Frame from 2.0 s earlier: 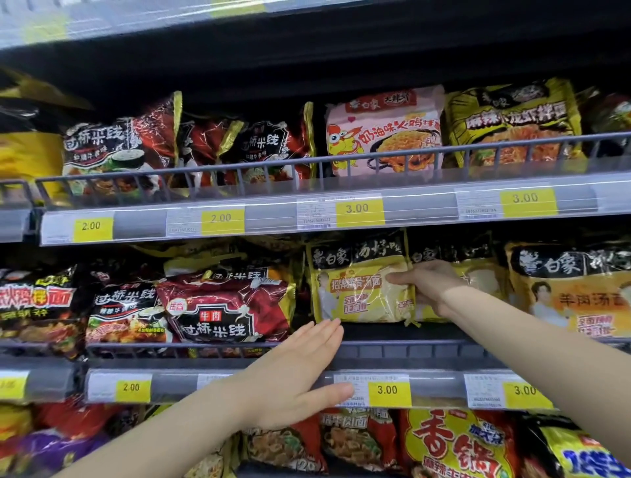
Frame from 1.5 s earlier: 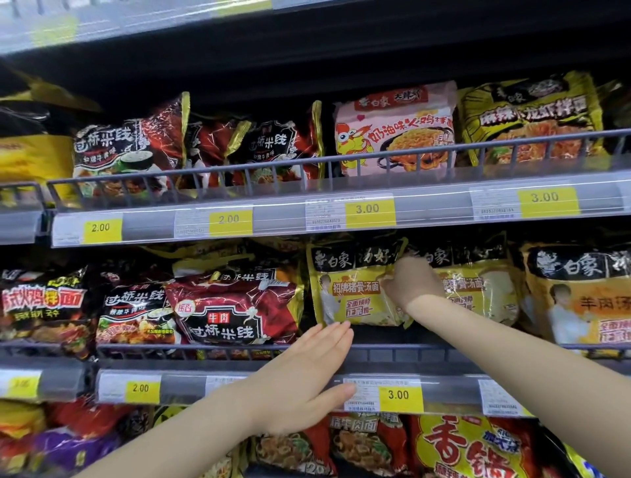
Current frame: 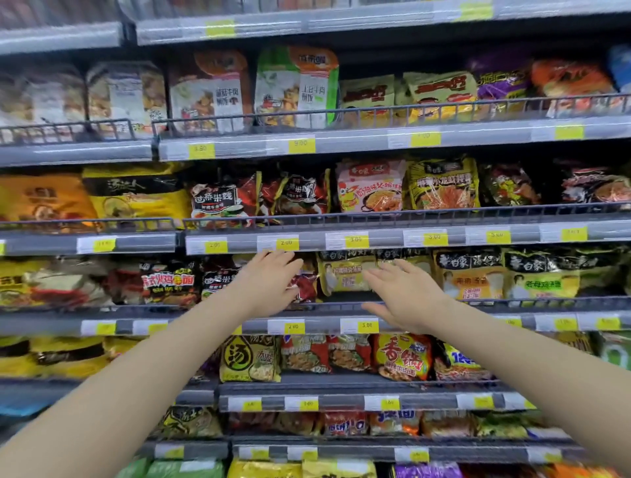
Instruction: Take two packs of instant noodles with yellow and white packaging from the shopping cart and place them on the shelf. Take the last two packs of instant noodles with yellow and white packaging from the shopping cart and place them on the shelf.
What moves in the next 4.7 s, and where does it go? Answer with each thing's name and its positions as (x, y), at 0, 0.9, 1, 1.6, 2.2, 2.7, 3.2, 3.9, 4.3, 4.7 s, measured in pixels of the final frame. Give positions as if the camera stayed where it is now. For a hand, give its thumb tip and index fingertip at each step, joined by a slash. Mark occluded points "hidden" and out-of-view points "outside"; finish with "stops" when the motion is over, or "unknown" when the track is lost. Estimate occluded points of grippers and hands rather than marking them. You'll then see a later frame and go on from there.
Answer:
right hand: (361, 301)/(359, 266) outside outside unknown

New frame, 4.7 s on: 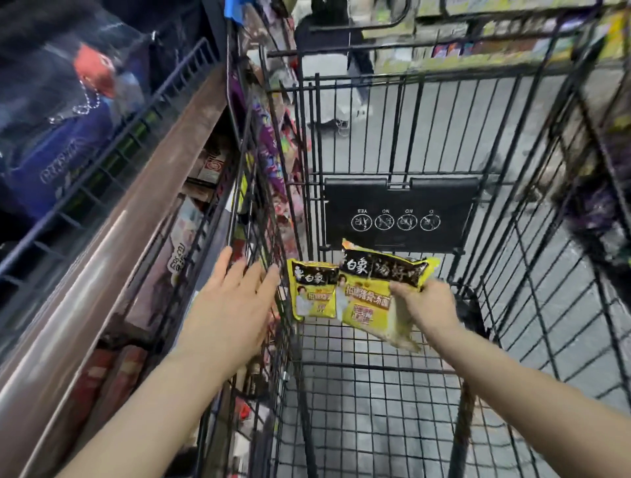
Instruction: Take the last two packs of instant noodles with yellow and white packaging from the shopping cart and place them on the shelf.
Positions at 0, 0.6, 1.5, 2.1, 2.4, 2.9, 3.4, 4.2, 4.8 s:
yellow and white noodle pack: (383, 294) (458, 275) (452, 266) (461, 264) (499, 252) hidden hidden hidden hidden
yellow and white noodle pack: (315, 290) (334, 289) (327, 293) (351, 298) (364, 268) outside hidden hidden hidden
left hand: (249, 335)/(256, 279) (346, 305)/(332, 279) (327, 287)/(304, 284) (349, 293)/(340, 280) (355, 259)/(340, 256) outside unknown
right hand: (391, 281)/(407, 296) (478, 264)/(482, 273) (473, 253)/(475, 259) (486, 253)/(487, 259) (526, 231)/(531, 248) unknown

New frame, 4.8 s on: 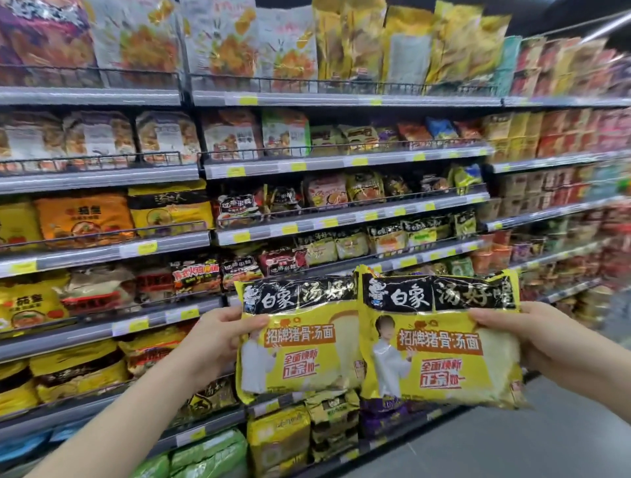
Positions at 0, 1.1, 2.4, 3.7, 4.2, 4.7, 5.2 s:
yellow and white noodle pack: (441, 337) (448, 244) (384, 245) (359, 245) (366, 236) stops
yellow and white noodle pack: (299, 337) (374, 248) (341, 260) (342, 260) (341, 254) (338, 246) (330, 245)
left hand: (274, 318)/(266, 310) (368, 238)/(338, 243) (340, 254)/(311, 260) (327, 257)/(325, 257) (326, 251)/(323, 252) (320, 241)/(323, 245) (331, 271)/(316, 256)
right hand: (467, 322)/(456, 331) (460, 231)/(456, 241) (388, 239)/(393, 242) (373, 237)/(367, 236) (352, 251)/(349, 256) (346, 247)/(341, 247) (338, 245)/(338, 244)

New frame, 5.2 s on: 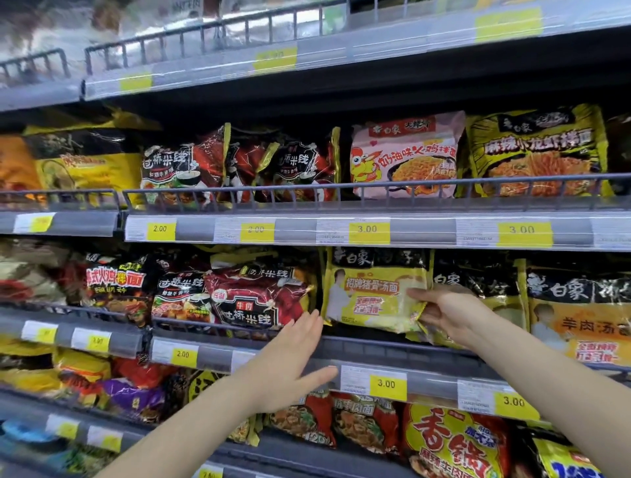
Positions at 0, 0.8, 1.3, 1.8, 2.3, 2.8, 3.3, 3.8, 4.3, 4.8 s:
yellow and white noodle pack: (480, 291) (480, 291) (480, 291) (480, 291) (480, 291) (480, 291) (469, 300) (462, 301) (458, 300) (449, 303)
yellow and white noodle pack: (376, 290) (364, 297) (365, 296) (367, 295) (364, 296) (362, 293) (357, 295) stops
left hand: (336, 368)/(327, 310) (334, 378)/(328, 321) (357, 282)/(330, 276) (358, 295)/(341, 291) (354, 329)/(362, 265) (364, 315)/(358, 253) (442, 324)/(438, 310) (432, 331)/(427, 270) (428, 325)/(424, 269) (543, 334)/(530, 336)
right hand: (404, 295)/(408, 290) (400, 296)/(405, 292) (416, 296)/(420, 298) (400, 308)/(397, 298) (391, 333)/(388, 268) (406, 317)/(404, 264) (509, 331)/(503, 280) (496, 340)/(483, 276) (506, 320)/(490, 295) outside

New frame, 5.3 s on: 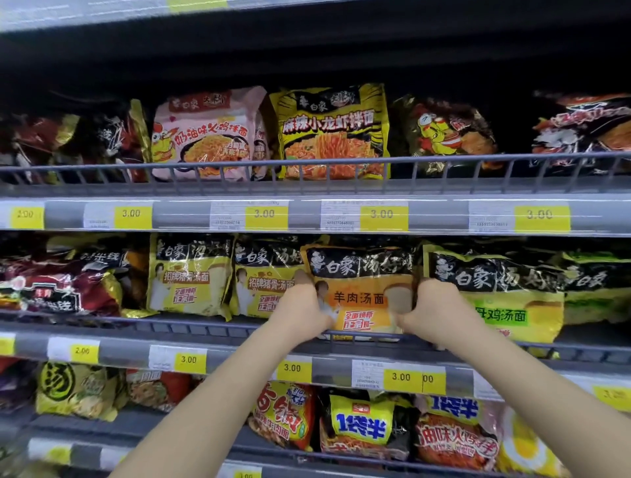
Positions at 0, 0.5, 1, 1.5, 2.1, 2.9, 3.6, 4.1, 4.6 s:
yellow noodle pack with green label: (498, 296) (498, 296) (490, 300) (479, 299) (480, 295) stops
left hand: (335, 313)/(309, 287) (343, 313)/(299, 277) (454, 316)/(432, 292) (460, 313)/(424, 280) (470, 311)/(423, 270) outside outside (611, 348)/(590, 340) (357, 388)/(360, 391)
right hand: (396, 313)/(413, 304) (402, 312)/(415, 307) (559, 300)/(571, 296) (532, 318)/(561, 305) (544, 320)/(565, 304) outside outside outside (433, 346)/(429, 326)

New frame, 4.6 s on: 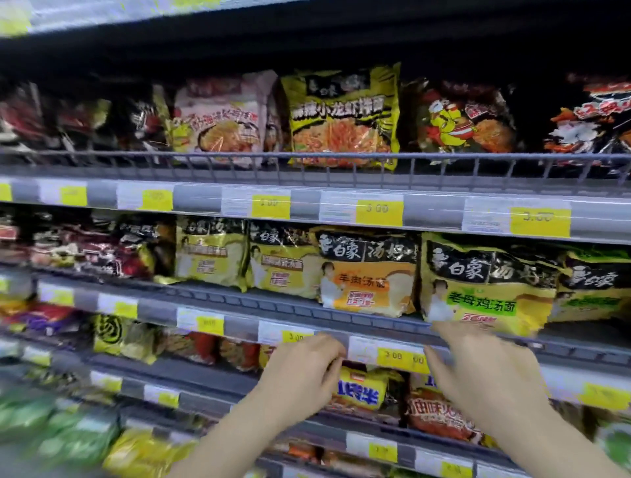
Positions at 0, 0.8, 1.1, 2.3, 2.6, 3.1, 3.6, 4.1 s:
red and gold noodle pack with blue lettering: (240, 355) (240, 355) (240, 355) (240, 355) (240, 355) (232, 337) (236, 331) (236, 329)
left hand: (342, 362)/(346, 363) (242, 364)/(254, 350) (256, 359)/(259, 328) (260, 384)/(262, 358) (229, 369)/(232, 347) (220, 351)/(217, 330) (220, 340)/(216, 322) (216, 341)/(215, 334)
right hand: (411, 332)/(414, 314) (254, 380)/(267, 350) (285, 409)/(301, 381) (302, 384)/(300, 363) (260, 379)/(266, 375) (230, 358)/(236, 341) (241, 353)/(241, 326) (248, 350)/(248, 322)

